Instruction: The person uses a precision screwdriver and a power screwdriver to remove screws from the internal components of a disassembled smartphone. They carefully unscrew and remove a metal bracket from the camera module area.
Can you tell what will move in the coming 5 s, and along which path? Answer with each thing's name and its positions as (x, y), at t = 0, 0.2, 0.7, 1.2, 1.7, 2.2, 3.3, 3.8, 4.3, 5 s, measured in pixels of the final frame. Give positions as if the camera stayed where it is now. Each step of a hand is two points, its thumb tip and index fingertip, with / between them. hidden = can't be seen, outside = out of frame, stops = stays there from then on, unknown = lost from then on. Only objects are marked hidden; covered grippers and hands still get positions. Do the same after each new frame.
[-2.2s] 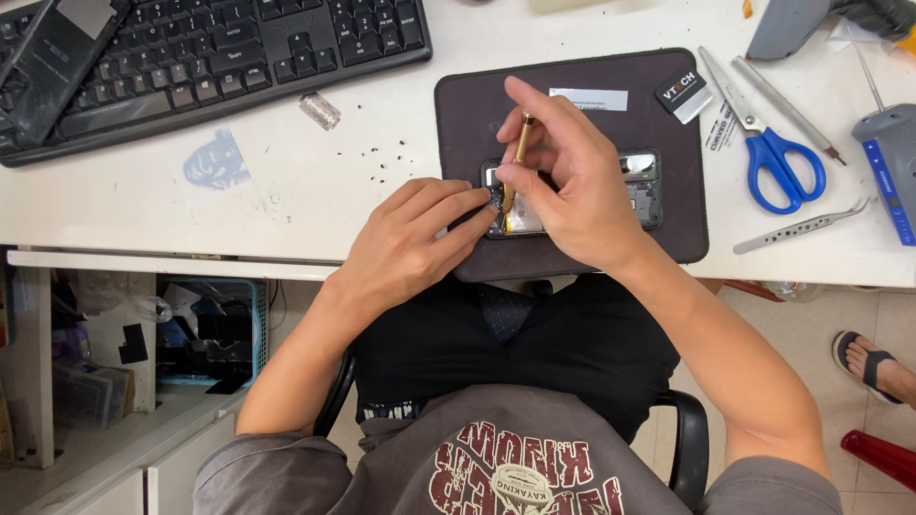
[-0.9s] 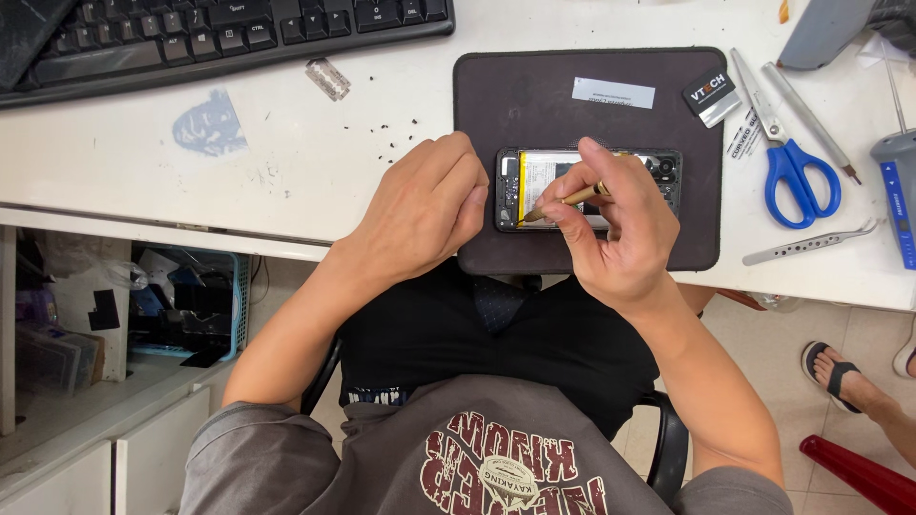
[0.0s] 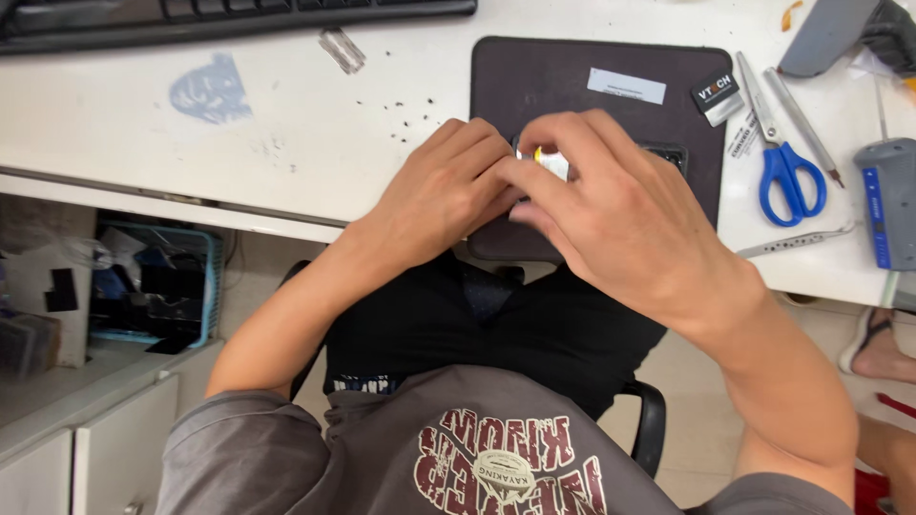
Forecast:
gold precision screwdriver: (560, 200) (552, 202) (552, 206) (564, 201) (558, 196) hidden (569, 191) (586, 181) (598, 184) (660, 189)
left hand: (516, 193)/(518, 171) (515, 189)/(512, 169) (519, 198)/(502, 180) (508, 232)/(516, 220) (527, 229)/(524, 213) (528, 228)/(526, 210) (528, 229)/(527, 210) (528, 229)/(526, 210) (521, 227)/(519, 209) (561, 200)/(564, 188)
right hand: (528, 224)/(505, 175) (552, 223)/(516, 159) (545, 221)/(520, 137) (546, 210)/(537, 122) (558, 203)/(531, 123) (546, 208)/(526, 139) (556, 201)/(537, 132) (558, 195)/(546, 124) (583, 199)/(575, 119) (648, 200)/(670, 126)

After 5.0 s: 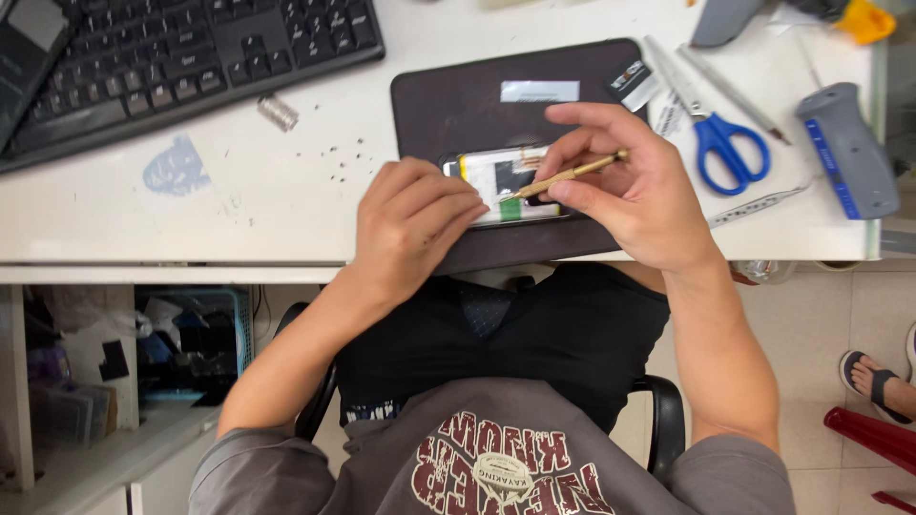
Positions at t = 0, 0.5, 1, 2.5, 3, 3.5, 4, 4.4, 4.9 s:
gold precision screwdriver: (567, 175) (678, 155) (700, 145) hidden hidden hidden (446, 215) (459, 217) (488, 203)
right hand: (560, 187)/(558, 115) (662, 154)/(695, 97) (668, 148)/(736, 83) (455, 231)/(425, 215) (433, 236)/(440, 214) (457, 235)/(420, 215) (444, 237)/(445, 213) (462, 230)/(442, 192) (486, 209)/(486, 158)

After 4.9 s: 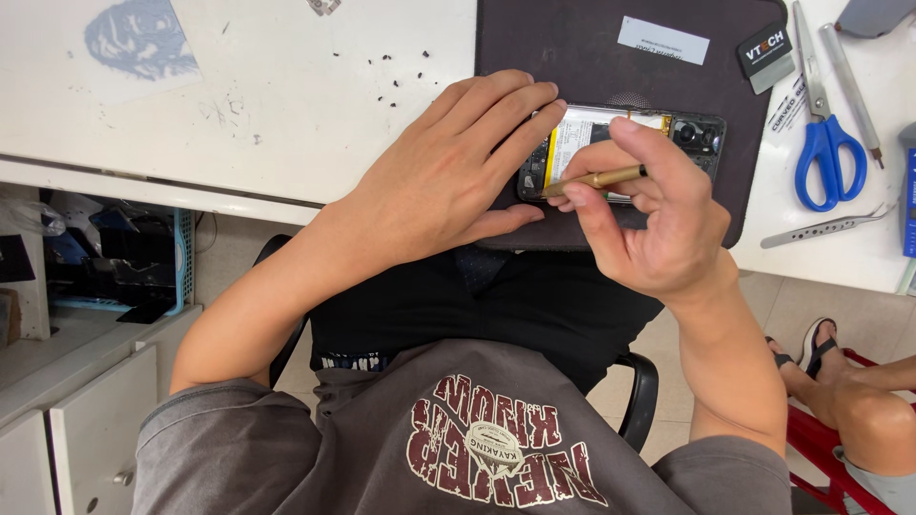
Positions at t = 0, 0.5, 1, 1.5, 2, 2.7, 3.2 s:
gold precision screwdriver: (595, 180) (581, 184) (553, 189) (523, 194) (535, 197) (553, 197) hidden
left hand: (528, 220)/(557, 103) (529, 219)/(555, 105) (521, 215)/(552, 105) (521, 216)/(543, 105) (525, 216)/(546, 107) (519, 210)/(517, 165) (503, 198)/(505, 172)
right hand: (576, 184)/(629, 128) (552, 187)/(600, 144) (519, 206)/(565, 210) (533, 215)/(519, 176) (546, 220)/(504, 146) (551, 214)/(526, 123) (537, 226)/(501, 158)

